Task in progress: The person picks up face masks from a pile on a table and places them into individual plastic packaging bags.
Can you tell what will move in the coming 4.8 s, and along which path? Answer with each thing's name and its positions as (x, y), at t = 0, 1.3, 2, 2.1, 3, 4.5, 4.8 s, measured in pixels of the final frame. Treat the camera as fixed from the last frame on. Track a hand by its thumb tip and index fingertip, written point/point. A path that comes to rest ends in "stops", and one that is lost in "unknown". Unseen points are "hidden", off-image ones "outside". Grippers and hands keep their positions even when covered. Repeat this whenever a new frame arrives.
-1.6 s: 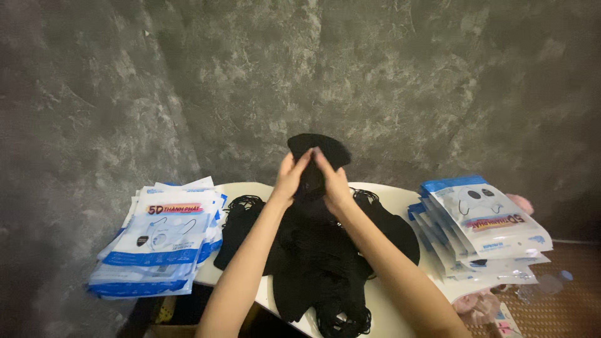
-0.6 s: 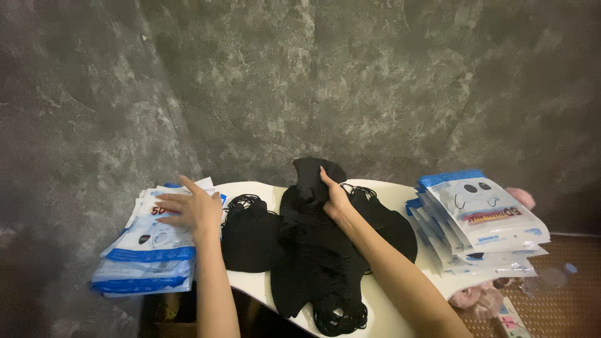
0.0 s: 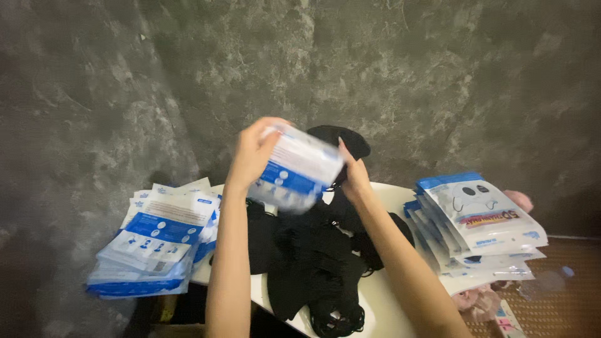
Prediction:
blue and white plastic mask bag: (293, 169) (319, 141) (325, 140) (324, 139) (319, 138) (319, 135) (305, 138)
left hand: (278, 134)/(287, 126) (326, 154)/(306, 125) (326, 154)/(314, 126) (323, 153)/(314, 126) (315, 160)/(309, 129) (305, 152)/(300, 145) (299, 152)/(289, 142)
right hand: (338, 144)/(337, 141) (325, 146)/(324, 138) (329, 144)/(325, 139) (329, 146)/(327, 141) (323, 150)/(333, 143) (320, 148)/(334, 140) (342, 135)/(350, 130)

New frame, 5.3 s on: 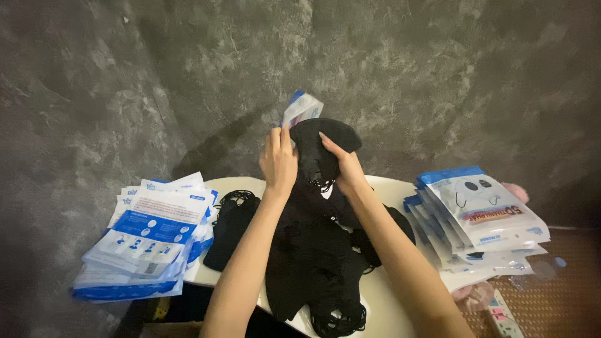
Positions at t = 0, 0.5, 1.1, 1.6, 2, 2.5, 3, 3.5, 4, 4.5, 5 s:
stack of black face masks: (321, 146) (333, 144) (344, 142) (344, 140) (332, 144) (330, 144) (329, 135) (325, 138) (327, 139) hidden hidden
blue and white plastic mask bag: (301, 113) (312, 107) (322, 111) (318, 106) (302, 119) (305, 115) (302, 110) (297, 106) (303, 108) (315, 109) (307, 112)
left hand: (294, 147)/(286, 131) (307, 151)/(309, 133) (320, 159)/(321, 148) (291, 130)/(305, 132) (314, 135)/(302, 124) (315, 137)/(305, 130) (315, 139)/(306, 129) (315, 137)/(303, 124) (320, 141)/(310, 128) (333, 147)/(326, 138) (309, 131)/(313, 130)
right hand: (320, 138)/(325, 129) (329, 133)/(335, 127) (336, 129)/(347, 124) (345, 123)/(349, 116) (320, 134)/(329, 128) (325, 141)/(335, 138) (326, 141)/(333, 150) (315, 149)/(323, 157) (313, 151)/(318, 157) (321, 144)/(324, 145) (315, 147)/(316, 143)

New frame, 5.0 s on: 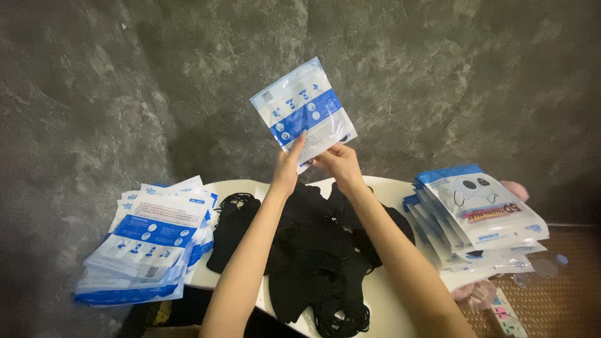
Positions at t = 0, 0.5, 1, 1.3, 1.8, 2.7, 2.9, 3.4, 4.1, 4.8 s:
blue and white plastic mask bag: (303, 113) (316, 119) (284, 115) (311, 119) (428, 111) (493, 200) (500, 203) stops
stack of black face masks: hidden hidden hidden hidden hidden (364, 206) (364, 207) (362, 186) (348, 169) (312, 149)
left hand: (306, 131)/(310, 130) (322, 145)/(320, 140) (291, 131)/(293, 129) (308, 135)/(313, 133) (305, 138)/(328, 139) (348, 226)/(358, 191) (349, 222)/(357, 199) (339, 189)/(346, 192) (328, 178)/(329, 171) (308, 140)/(304, 136)
right hand: (312, 147)/(313, 143) (320, 145)/(322, 147) (338, 133)/(339, 131) (328, 128)/(325, 120) (456, 137)/(447, 109) (476, 231)/(472, 199) (477, 227)/(477, 194) (369, 199)/(373, 163) (341, 184)/(357, 158) (360, 157)/(342, 155)

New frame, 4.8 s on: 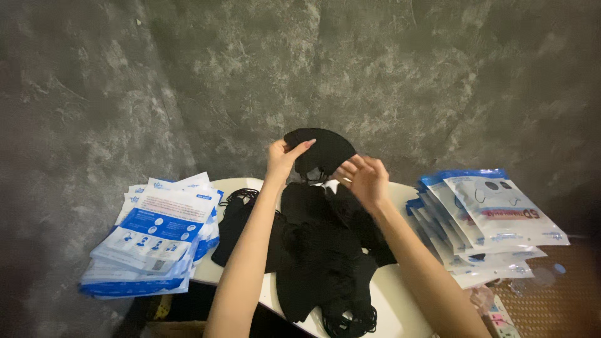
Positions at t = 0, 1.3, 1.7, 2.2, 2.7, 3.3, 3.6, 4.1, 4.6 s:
stack of black face masks: (319, 151) (283, 147) (307, 154) (269, 139) (329, 161) (284, 139) (287, 141) (322, 161) (287, 142)
left hand: (316, 142)/(311, 138) (277, 144)/(276, 156) (302, 151)/(305, 160) (256, 138)/(260, 152) (316, 159)/(325, 154) (269, 132)/(270, 141) (270, 136)/(272, 136) (305, 159)/(300, 168) (280, 136)/(275, 144)
right hand: (366, 160)/(348, 158) (319, 183)/(323, 172) (335, 157)/(343, 158) (352, 149)/(363, 154) (346, 151)/(351, 156) (304, 198)/(317, 178) (311, 193)/(319, 181) (341, 156)/(349, 162) (313, 178)/(317, 168)

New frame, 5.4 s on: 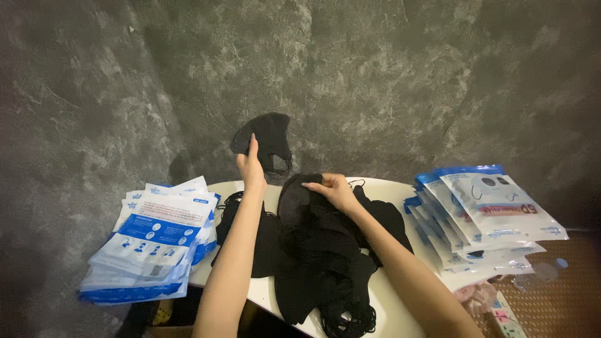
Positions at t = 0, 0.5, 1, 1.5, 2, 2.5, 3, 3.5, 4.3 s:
stack of black face masks: (264, 139) (311, 154) (312, 157) (276, 142) (260, 139) (324, 161) (328, 163) (321, 160) (281, 138)
left hand: (255, 142)/(254, 154) (298, 148)/(297, 144) (313, 150)/(308, 151) (265, 138)/(264, 137) (245, 133)/(246, 140) (302, 155)/(301, 166) (318, 156)/(317, 149) (310, 158)/(301, 160) (275, 142)/(272, 138)
right hand: (307, 186)/(312, 186) (334, 153)/(340, 155) (347, 151)/(342, 157) (294, 207)/(299, 179) (317, 169)/(320, 164) (348, 160)/(350, 158) (341, 156)/(346, 151) (339, 150)/(343, 151) (311, 181)/(324, 168)

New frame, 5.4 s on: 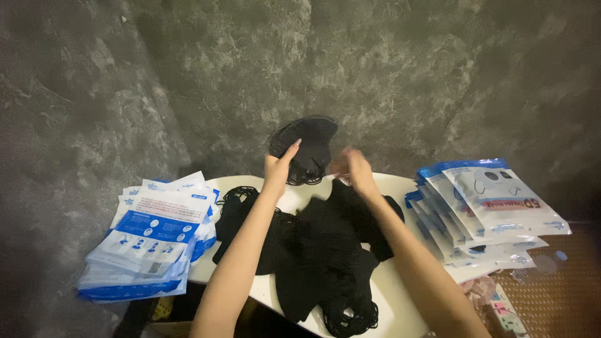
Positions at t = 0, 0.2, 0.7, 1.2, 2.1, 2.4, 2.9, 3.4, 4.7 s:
stack of black face masks: (304, 147) (306, 149) (298, 144) (318, 168) (319, 163) (320, 168) (320, 174) (325, 170) (315, 173)
left hand: (303, 144)/(293, 136) (305, 142)/(298, 137) (295, 139)/(290, 132) (314, 165)/(317, 151) (320, 157)/(309, 119) (329, 157)/(318, 140) (318, 146)/(314, 156) (321, 146)/(315, 136) (315, 144)/(318, 143)
right hand: (344, 161)/(345, 151) (319, 196)/(331, 198) (315, 196)/(320, 184) (327, 159)/(337, 150) (329, 150)/(319, 154) (329, 147)/(315, 156) (333, 143)/(320, 158) (336, 147)/(350, 165) (328, 156)/(329, 149)

